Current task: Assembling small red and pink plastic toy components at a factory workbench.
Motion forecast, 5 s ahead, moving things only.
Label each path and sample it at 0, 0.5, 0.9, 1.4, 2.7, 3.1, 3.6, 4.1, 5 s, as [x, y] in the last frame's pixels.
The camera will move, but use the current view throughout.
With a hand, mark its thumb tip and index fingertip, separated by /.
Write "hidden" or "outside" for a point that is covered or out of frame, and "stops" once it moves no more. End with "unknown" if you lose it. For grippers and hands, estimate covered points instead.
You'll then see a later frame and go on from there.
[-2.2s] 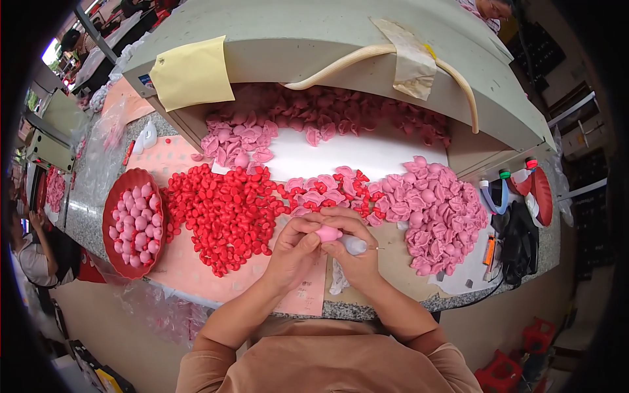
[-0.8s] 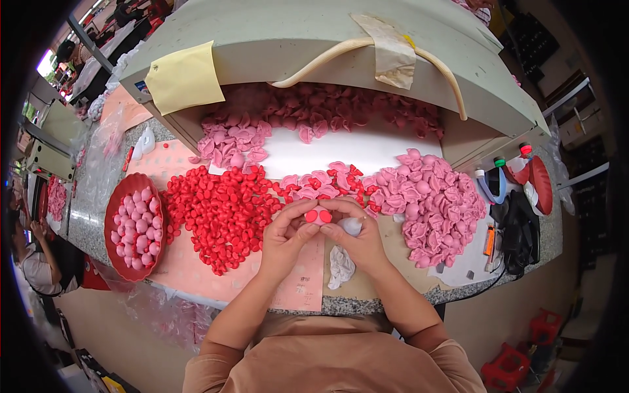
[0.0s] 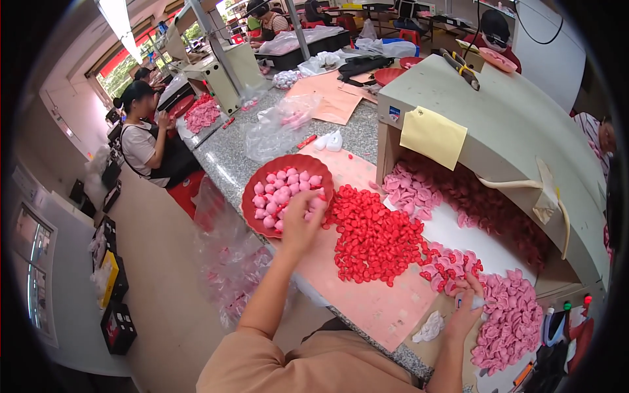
assembled pink toy with red feet: [316, 202] [264, 193] hidden hidden hidden hidden hidden hidden hidden
small translucent glue bottle: [474, 303] [469, 309] [471, 323] [469, 319] [463, 318] [479, 335] [470, 348] [464, 316] [472, 305]
crumpled white rag: [429, 327] [429, 327] [429, 327] [429, 327] [429, 327] [429, 327] [415, 305] [397, 306] [397, 306]
left hand: [322, 206]/[316, 195] [274, 188]/[265, 176] unknown
right hand: [466, 289]/[467, 276] [462, 298]/[465, 285] [463, 309]/[466, 300] [461, 306]/[463, 301] [452, 307]/[453, 302] [476, 324]/[474, 319] [468, 334]/[468, 327] [450, 308]/[456, 301] [459, 295]/[461, 280]

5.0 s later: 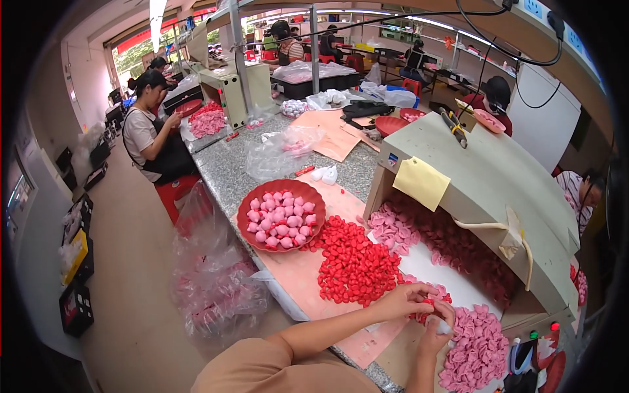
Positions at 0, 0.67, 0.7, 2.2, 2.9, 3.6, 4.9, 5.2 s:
small translucent glue bottle: [443, 327] [453, 316] stops
pink half shell with red feet: [429, 301] [423, 299] [423, 300] [418, 307] stops
left hand: [429, 309]/[436, 296] [419, 292]/[430, 294] [419, 292]/[430, 295] [416, 295]/[423, 303] stops
right hand: [432, 317]/[434, 306] [439, 316]/[447, 311] [442, 316]/[451, 310] [452, 314]/[454, 316] stops

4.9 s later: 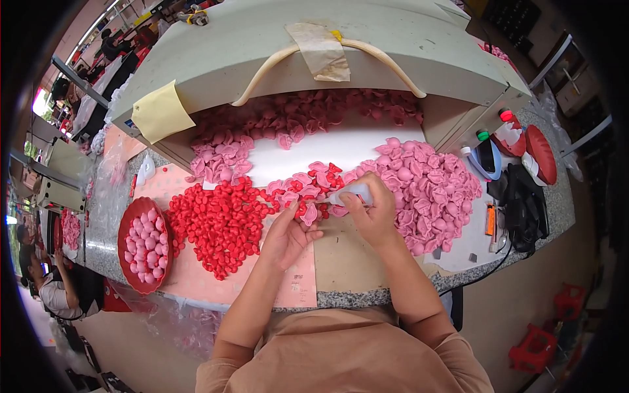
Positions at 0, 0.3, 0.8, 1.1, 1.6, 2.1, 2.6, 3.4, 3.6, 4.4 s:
left hand: [291, 202]/[308, 202] [291, 202]/[310, 203] [293, 203]/[311, 200] [295, 207]/[309, 200] [295, 209]/[307, 198] [295, 208]/[307, 195] [295, 208]/[305, 192] [304, 213]/[303, 190] stops
right hand: [343, 195]/[352, 191] [343, 196]/[351, 192] [338, 204]/[348, 195] [335, 207]/[346, 196] [338, 204]/[349, 194] [335, 208]/[348, 196] stops

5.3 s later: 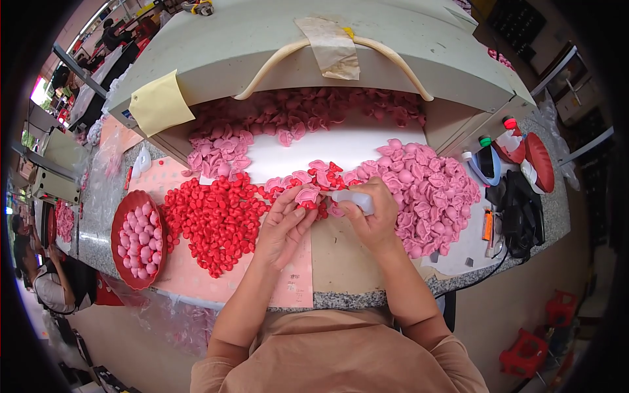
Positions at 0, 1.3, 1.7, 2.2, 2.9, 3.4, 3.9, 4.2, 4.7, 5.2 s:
small translucent glue bottle: [354, 200] [353, 201] [349, 205] [349, 206] [354, 203] [352, 204] [396, 184] [430, 217] [409, 229] [372, 235]
right hand: [337, 204]/[352, 192] [338, 204]/[353, 192] [335, 207]/[349, 195] [335, 209]/[347, 197] [347, 203]/[354, 195] [343, 204]/[352, 197] [395, 188]/[395, 184] [412, 207]/[423, 200] [404, 228]/[407, 218] [354, 239]/[354, 228]

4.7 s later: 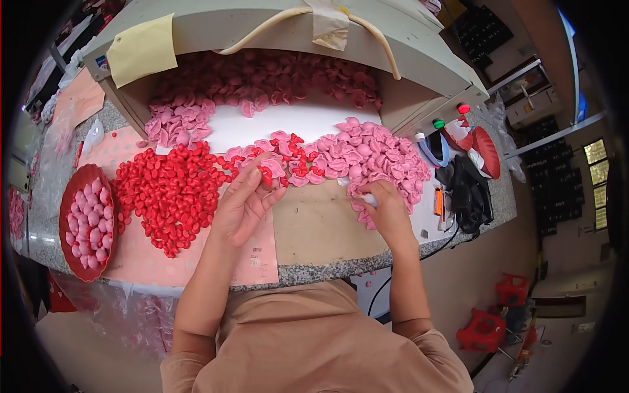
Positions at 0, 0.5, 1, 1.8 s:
small translucent glue bottle: [369, 199] [333, 205] [319, 219] [316, 181]
plain pink half shell: hidden [305, 215] [303, 213] [287, 175]
left hand: [253, 172]/[265, 154] [251, 168]/[263, 152] [257, 169]/[270, 154] [266, 174]/[277, 162]
right hand: [363, 199]/[366, 188] [315, 209]/[314, 199] [311, 223]/[305, 208] [293, 189]/[288, 166]

